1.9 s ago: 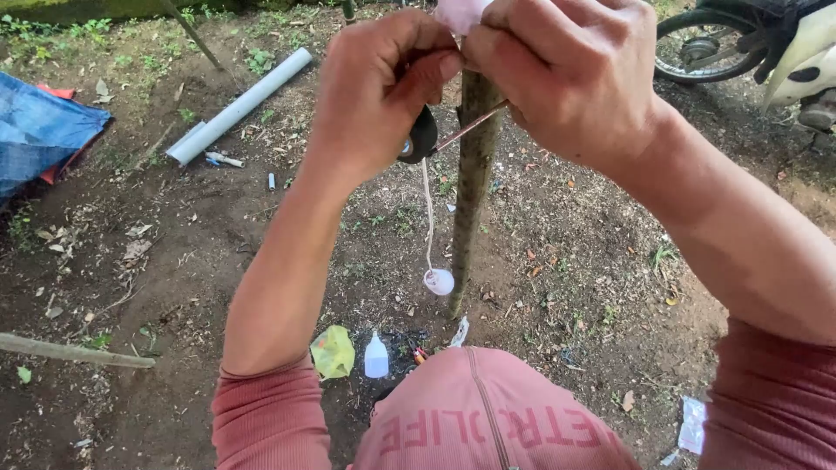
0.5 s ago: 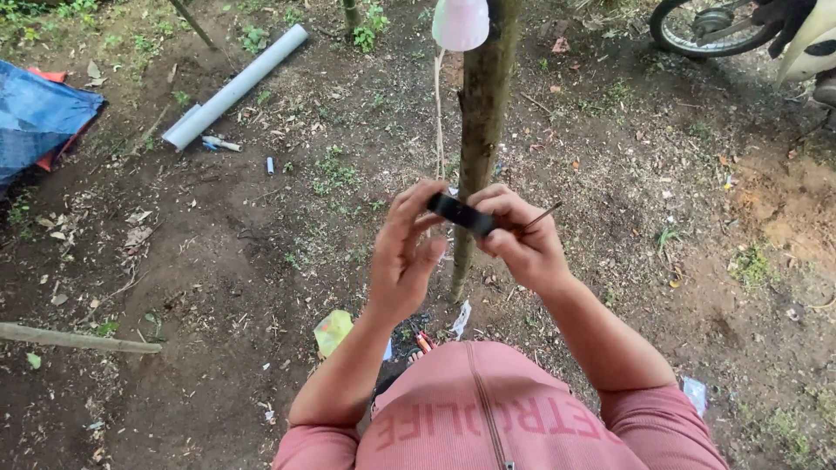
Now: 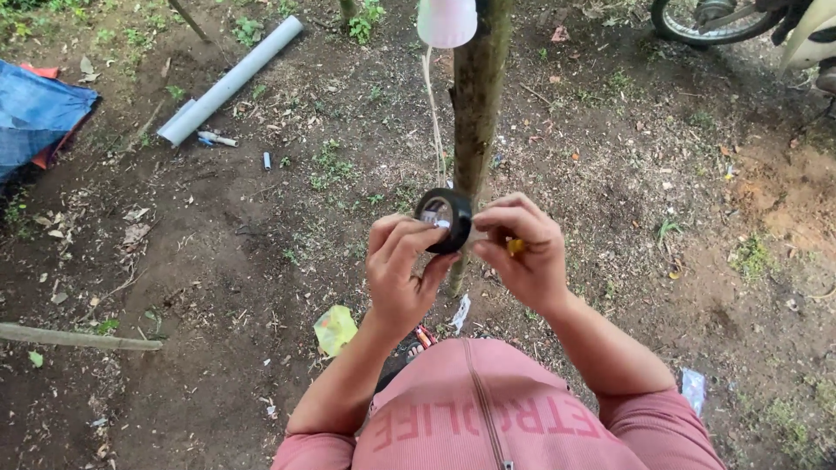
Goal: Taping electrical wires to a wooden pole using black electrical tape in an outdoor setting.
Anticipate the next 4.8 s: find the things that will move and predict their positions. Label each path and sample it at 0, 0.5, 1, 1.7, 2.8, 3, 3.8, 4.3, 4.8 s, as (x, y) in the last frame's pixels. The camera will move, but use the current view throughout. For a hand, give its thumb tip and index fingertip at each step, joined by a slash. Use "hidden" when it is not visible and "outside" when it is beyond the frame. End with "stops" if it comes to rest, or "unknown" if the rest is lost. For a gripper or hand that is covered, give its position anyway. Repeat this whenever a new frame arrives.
black electrical tape roll: (443, 219) (436, 226) (435, 226) (427, 223) (432, 225) (439, 226) (486, 240) (473, 214) (432, 207)
yellow-handled screwdriver: (515, 244) (504, 249) (503, 249) (494, 252) (496, 253) (489, 252) (534, 251) (526, 184) (481, 146)
pale pink socket cap: (447, 21) (447, 21) (447, 21) (447, 21) (447, 21) (447, 21) (447, 21) outside outside
white lamp socket with wire leads: hidden hidden hidden hidden hidden hidden (424, 249) (424, 249) (434, 271)
left hand: (457, 255)/(443, 232) (458, 256)/(447, 242) (456, 256)/(446, 240) (449, 253)/(432, 232) (452, 252)/(437, 235) (460, 253)/(439, 224) (477, 251)/(464, 200) (464, 11)/outside outside
right hand: (470, 242)/(475, 222) (462, 235)/(466, 235) (465, 232)/(467, 229) (455, 229)/(454, 218) (454, 230)/(454, 224) (458, 227)/(458, 224) (506, 216)/(503, 221) (481, 173)/(482, 174) (425, 165)/(433, 167)

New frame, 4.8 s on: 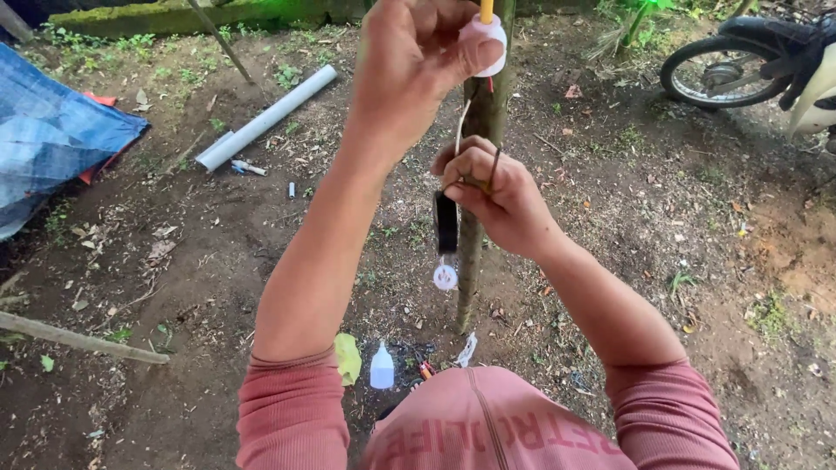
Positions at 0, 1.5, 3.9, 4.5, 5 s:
black electrical tape roll: (447, 223) (482, 250) hidden (508, 166) (442, 160)
yellow-handled screwdriver: (492, 174) (545, 209) hidden (539, 107) (448, 128)
pale pink socket cap: (483, 46) (486, 13) hidden hidden hidden
white lamp socket with wire leads: (445, 277) (475, 316) (437, 274) (446, 298) (405, 294)
yellow electrical cable: (486, 12) (485, 43) (455, 12) (458, 14) (458, 2)
left hand: (508, 40)/(488, 46) (484, 56)/(506, 20) outside (444, 112)/(439, 79) (426, 122)/(422, 106)
right hand: (443, 187)/(450, 189) (490, 216)/(485, 217) unknown

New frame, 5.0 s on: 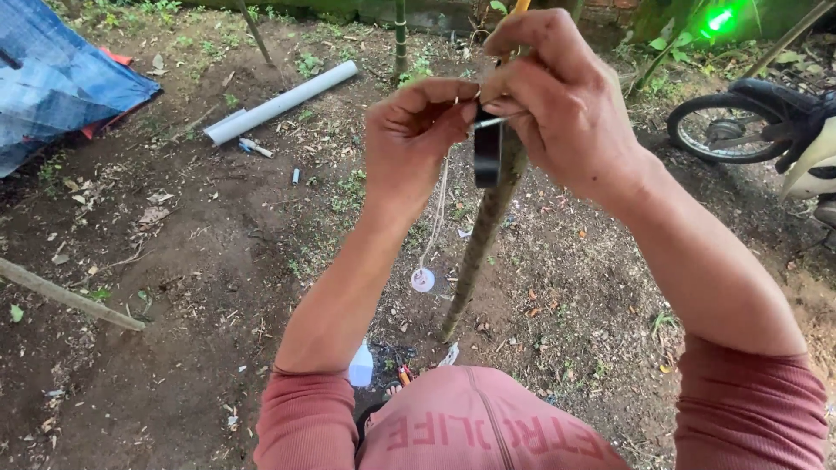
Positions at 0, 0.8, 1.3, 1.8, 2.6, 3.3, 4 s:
black electrical tape roll: (487, 150) (480, 139) (486, 129) (474, 134) (474, 128) (466, 113) (472, 107)
yellow-handled screwdriver: (499, 120) (448, 83) (455, 68) (460, 78) (451, 46) (457, 39) hidden
white lamp socket with wire leads: (422, 279) (428, 274) (398, 278) (418, 289) (389, 277) (431, 269) (405, 266)
yellow electrical cable: (521, 7) (522, 5) (523, 3) hidden hidden (491, 28) (499, 35)
left hand: (473, 114)/(473, 97) (460, 111)/(440, 114) (465, 104)/(447, 116) (444, 99)/(441, 107) (445, 92)/(446, 85) (440, 88)/(450, 76) (465, 91)/(464, 80)
right hand: (493, 80)/(496, 95) (467, 82)/(483, 82) (479, 73)/(499, 76) (478, 64)/(494, 74) (463, 61)/(487, 65) (458, 52)/(465, 21) (466, 133)/(484, 96)

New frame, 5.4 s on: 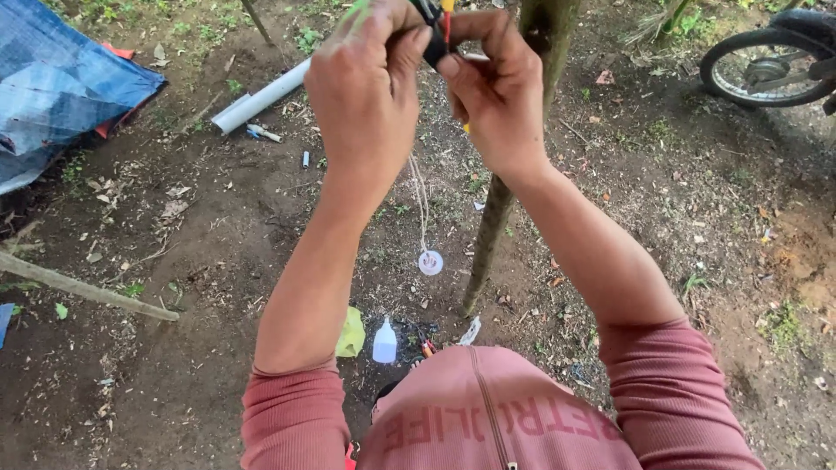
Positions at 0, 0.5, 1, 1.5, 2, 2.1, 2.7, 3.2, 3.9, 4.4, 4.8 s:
black electrical tape roll: (428, 29) (403, 3) (419, 53) hidden hidden hidden (413, 87) (473, 97) (525, 109) (505, 101) (487, 93)
yellow-handled screwdriver: (466, 127) (447, 96) (438, 102) (428, 108) (420, 113) (414, 111) (372, 94) (572, 131) (580, 158) (561, 134) (548, 128)
white lamp socket with wire leads: (430, 262) (418, 248) (453, 272) (440, 277) (462, 287) (467, 289) (462, 269) (438, 256) (427, 249) (425, 254) (427, 242)
yellow electrical cable: (448, 7) outside outside hidden hidden hidden hidden outside outside outside outside
left hand: (426, 20)/(415, 30) (417, 36)/(413, 30) (427, 88)/(441, 73) (483, 117)/(486, 113) (543, 162)/(532, 183) (553, 159)/(557, 169) (494, 125)/(472, 91) (487, 101)/(489, 96) (468, 88)/(484, 66) (486, 74)/(487, 63) (474, 55)/(461, 56)
right hand: (440, 52)/(447, 40) (417, 27)/(420, 12) (491, 48)/(473, 24) (460, 51)/(442, 56) (492, 110)/(489, 107) (492, 103)/(495, 110) (449, 76)/(407, 49) (505, 133)/(479, 47) (534, 151)/(544, 123) (497, 146)/(510, 113) (483, 130)/(491, 111)

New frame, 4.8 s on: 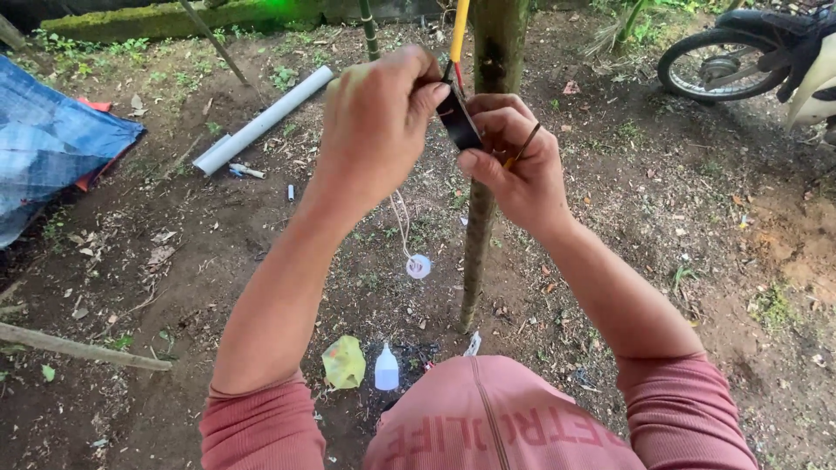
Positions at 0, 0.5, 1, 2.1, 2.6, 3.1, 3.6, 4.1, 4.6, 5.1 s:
black electrical tape roll: (458, 121) (455, 119) (446, 111) (421, 65) (381, 102) (348, 95) (465, 135) (446, 145) (443, 134) (438, 129)
yellow-handled screwdriver: (520, 149) (517, 142) (497, 138) (480, 87) (402, 87) (308, 86) (529, 190) (495, 197) (497, 178) (477, 172)
white lamp socket with wire leads: (418, 266) (407, 277) (406, 280) (428, 290) (504, 342) (390, 258) (450, 301) (370, 295) (376, 251) (411, 308)
yellow electrical cable: (460, 30) (459, 27) (452, 22) (443, 30) (442, 29) (452, 29) (462, 29) (455, 31) (429, 34) (434, 33)
left hand: (443, 88)/(431, 89) (453, 77)/(434, 84) (445, 65)/(423, 69) (426, 113)/(433, 114) (445, 134)/(436, 99) (450, 144)/(444, 179) (441, 130)/(450, 119) (402, 117)/(407, 111) (372, 119)/(395, 114) (408, 83)/(404, 82)
right hand: (459, 156)/(465, 137) (453, 151)/(456, 130) (447, 145)/(454, 120) (423, 103)/(421, 100) (473, 123)/(462, 104) (416, 127)/(363, 50) (497, 159)/(475, 130) (454, 174)/(461, 163) (450, 151)/(457, 148) (431, 170)/(440, 146)

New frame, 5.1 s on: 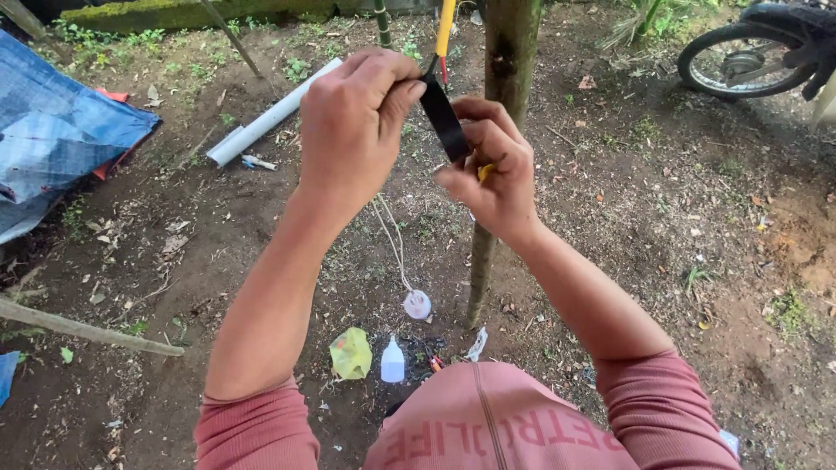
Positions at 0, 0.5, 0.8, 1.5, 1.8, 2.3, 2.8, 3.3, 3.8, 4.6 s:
black electrical tape roll: (447, 125) (437, 102) (433, 102) (397, 63) (393, 62) (385, 82) (432, 98) (468, 105) (456, 118) (462, 142)
yellow-handled screwdriver: (486, 170) (478, 146) (462, 139) (482, 93) (472, 75) (528, 112) (510, 144) (507, 154) (487, 165) (489, 187)
white lamp socket with wire leads: (417, 304) (373, 234) (379, 265) (388, 269) (442, 271) (417, 295) (430, 296) (442, 297) (380, 262) (461, 285)
yellow electrical cable: (445, 29) (437, 22) (432, 22) (425, 22) (428, 18) (440, 33) (447, 32) (461, 25) (460, 29) (461, 33)
left hand: (418, 79)/(413, 78) (415, 85)/(400, 89) (428, 75)/(395, 92) (416, 111)/(418, 118) (419, 97)/(418, 58) (427, 104)/(414, 70) (418, 111)/(415, 115) (419, 103)/(416, 95) (457, 66)/(454, 71) (453, 67)/(457, 74)
right hand: (439, 167)/(449, 143) (443, 126)/(443, 95) (433, 123)/(434, 86) (431, 102)/(426, 58) (427, 88)/(413, 98) (457, 102)/(461, 88) (448, 118)/(467, 95) (466, 132)/(485, 117) (443, 140)/(466, 136) (455, 167)/(474, 169)

